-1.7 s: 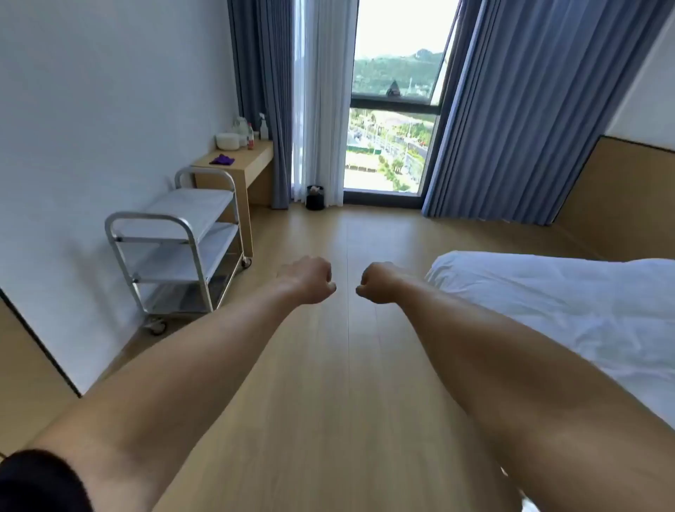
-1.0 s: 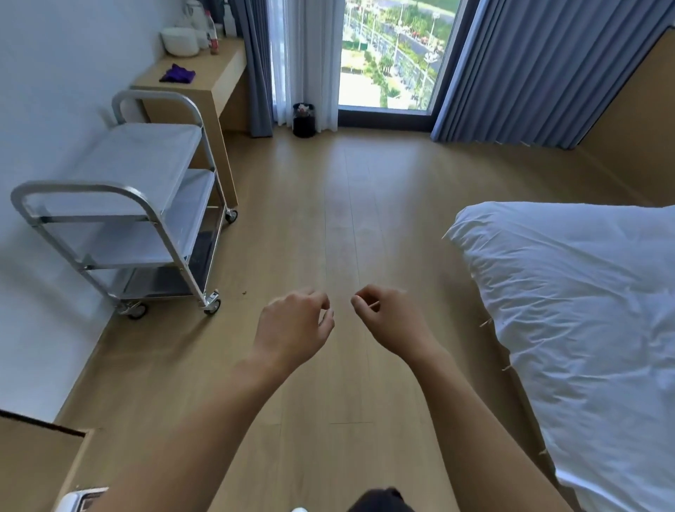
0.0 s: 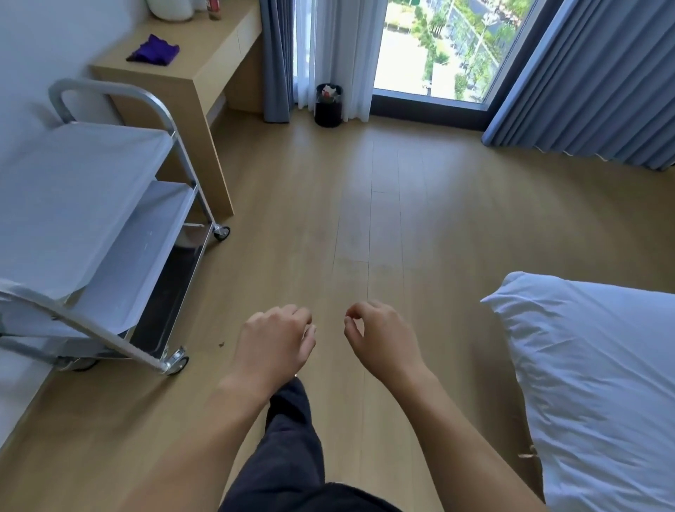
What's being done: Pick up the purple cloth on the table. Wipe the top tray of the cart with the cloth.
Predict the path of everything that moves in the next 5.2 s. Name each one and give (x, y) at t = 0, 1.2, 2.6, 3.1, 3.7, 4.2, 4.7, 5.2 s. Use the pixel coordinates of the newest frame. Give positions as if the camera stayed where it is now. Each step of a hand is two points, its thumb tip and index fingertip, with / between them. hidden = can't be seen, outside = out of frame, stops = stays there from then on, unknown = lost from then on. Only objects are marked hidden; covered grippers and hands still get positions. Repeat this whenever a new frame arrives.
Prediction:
purple cloth: (154, 51) (154, 51) (154, 51) (155, 53) (152, 51) (175, 88) (116, 141) (55, 203)
left hand: (312, 323)/(304, 326) (269, 73)/(265, 80) (127, 26)/(125, 33) (145, 42)/(145, 49) (163, 62)/(167, 67) (190, 99)/(195, 105) (131, 144)/(137, 153) (58, 204)/(59, 213)
right hand: (348, 316)/(349, 318) (286, 69)/(287, 77) (129, 25)/(127, 29) (156, 59)/(139, 52) (157, 54)/(148, 46) (178, 91)/(169, 86) (119, 145)/(105, 140) (54, 204)/(38, 203)

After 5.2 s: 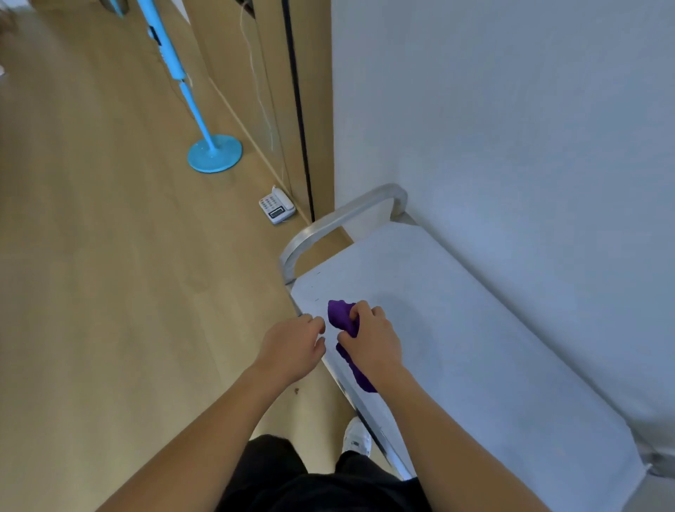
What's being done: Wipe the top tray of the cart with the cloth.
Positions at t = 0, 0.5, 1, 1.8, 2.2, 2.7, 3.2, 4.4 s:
purple cloth: (347, 333) (339, 321) (349, 313) (349, 292) (347, 298) (350, 303) (352, 289) (398, 244)
left hand: (323, 331)/(322, 327) (315, 302)/(321, 297) (287, 312)/(311, 298) (280, 303)/(304, 291) (281, 304)/(305, 291) (281, 304)/(304, 294) (305, 302)/(322, 283) (330, 303)/(343, 285)
right hand: (344, 331)/(353, 319) (339, 309)/(354, 306) (326, 331)/(337, 306) (343, 304)/(357, 282) (338, 316)/(351, 290) (337, 319)/(355, 293) (332, 291)/(348, 276) (380, 249)/(389, 234)

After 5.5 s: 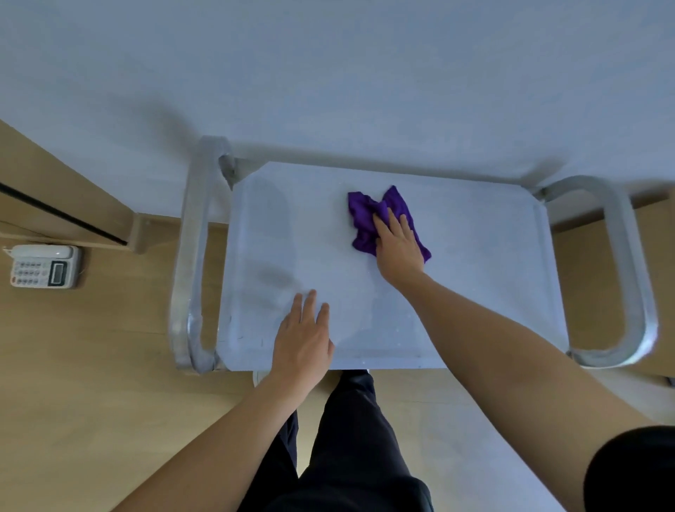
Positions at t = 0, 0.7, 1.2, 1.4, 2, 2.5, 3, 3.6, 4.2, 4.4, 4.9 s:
purple cloth: (384, 222) (476, 232) (510, 227) (466, 221) (514, 211) (483, 205) (351, 193) (312, 183) (256, 179) (284, 178) (413, 188)
left hand: (325, 332)/(323, 299) (446, 322)/(447, 295) (444, 308)/(445, 277) (446, 311)/(444, 279) (434, 308)/(440, 280) (369, 304)/(371, 280) (279, 315)/(278, 286) (267, 317)/(270, 283) (272, 309)/(271, 283) (285, 298)/(280, 282) (390, 299)/(391, 282)
right hand: (381, 238)/(377, 214) (472, 245)/(470, 224) (490, 235)/(493, 212) (449, 238)/(446, 214) (499, 217)/(503, 195) (464, 209)/(472, 185) (330, 201)/(334, 174) (306, 193)/(308, 166) (249, 191)/(238, 164) (281, 192)/(269, 162) (407, 198)/(406, 171)

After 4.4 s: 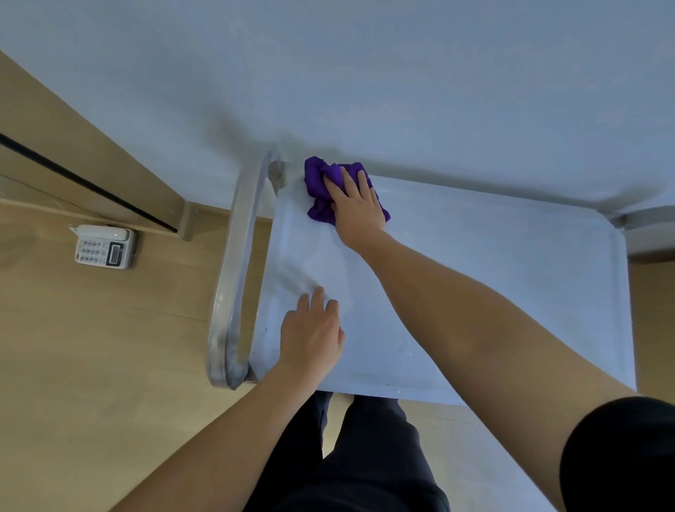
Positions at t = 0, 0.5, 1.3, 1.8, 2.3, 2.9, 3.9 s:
purple cloth: (342, 191) (480, 209) (603, 269) (598, 356) (545, 359) (397, 307) (377, 299)
left hand: (336, 321)/(330, 302) (447, 333)/(448, 313) (524, 362)/(529, 337) (504, 383)/(513, 354) (423, 370)/(431, 339) (328, 361)/(339, 324) (317, 352)/(300, 300)
right hand: (338, 206)/(329, 174) (472, 220)/(474, 190) (593, 283)/(596, 259) (580, 372)/(587, 345) (519, 362)/(534, 335) (374, 318)/(384, 288) (364, 316)/(363, 285)

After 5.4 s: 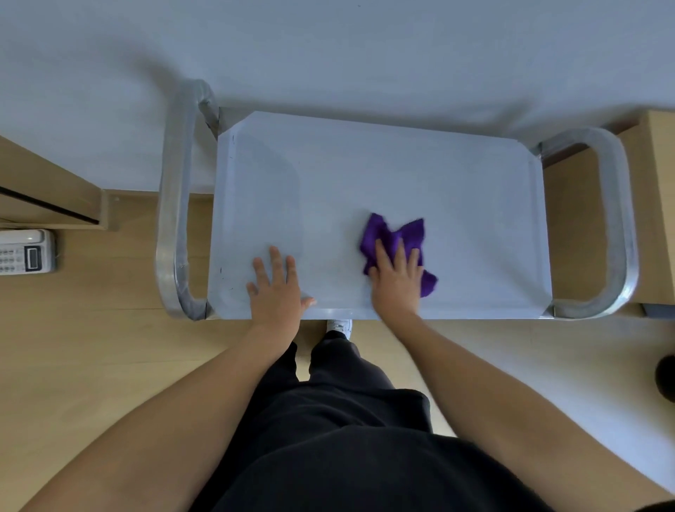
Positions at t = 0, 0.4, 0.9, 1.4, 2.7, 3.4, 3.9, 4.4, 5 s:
purple cloth: (397, 252) (396, 270) (377, 289) (412, 285) (452, 284) (475, 286) (530, 280) (525, 274) (467, 184)
left hand: (314, 296)/(287, 253) (305, 302)/(286, 253) (306, 303)/(288, 257) (382, 304)/(380, 271) (413, 300)/(414, 277) (416, 301)/(418, 273) (422, 303)/(420, 272) (442, 261)/(439, 236) (442, 256)/(442, 227)
right hand: (375, 269)/(382, 242) (389, 290)/(389, 263) (370, 308)/(373, 283) (405, 303)/(406, 276) (451, 314)/(440, 280) (462, 304)/(464, 281) (510, 284)/(513, 264) (501, 278)/(508, 258) (440, 192)/(439, 171)

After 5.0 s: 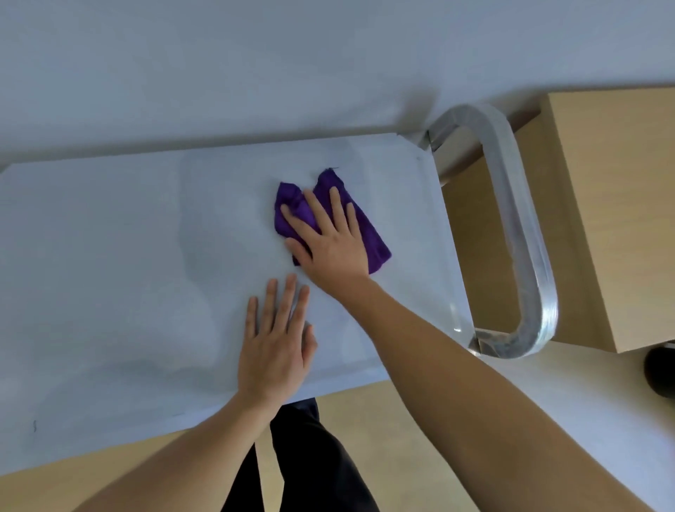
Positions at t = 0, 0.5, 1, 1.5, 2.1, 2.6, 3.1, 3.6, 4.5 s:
purple cloth: (328, 223) (357, 182) (402, 167) (429, 182) (412, 239) (363, 318) (359, 324) (151, 380) (231, 325)
left hand: (305, 325)/(299, 286) (312, 326)/(307, 288) (317, 327)/(311, 290) (318, 328)/(313, 291) (320, 327)/(314, 292) (307, 334)/(299, 299) (59, 409)/(47, 366) (43, 407)/(21, 370) (55, 405)/(29, 368)
right hand: (290, 240)/(290, 210) (325, 177)/(333, 153) (380, 148)/(388, 131) (410, 175)/(415, 155) (392, 246)/(394, 223) (340, 324)/(345, 299) (335, 326)/(342, 298) (118, 388)/(130, 356) (212, 332)/(218, 305)

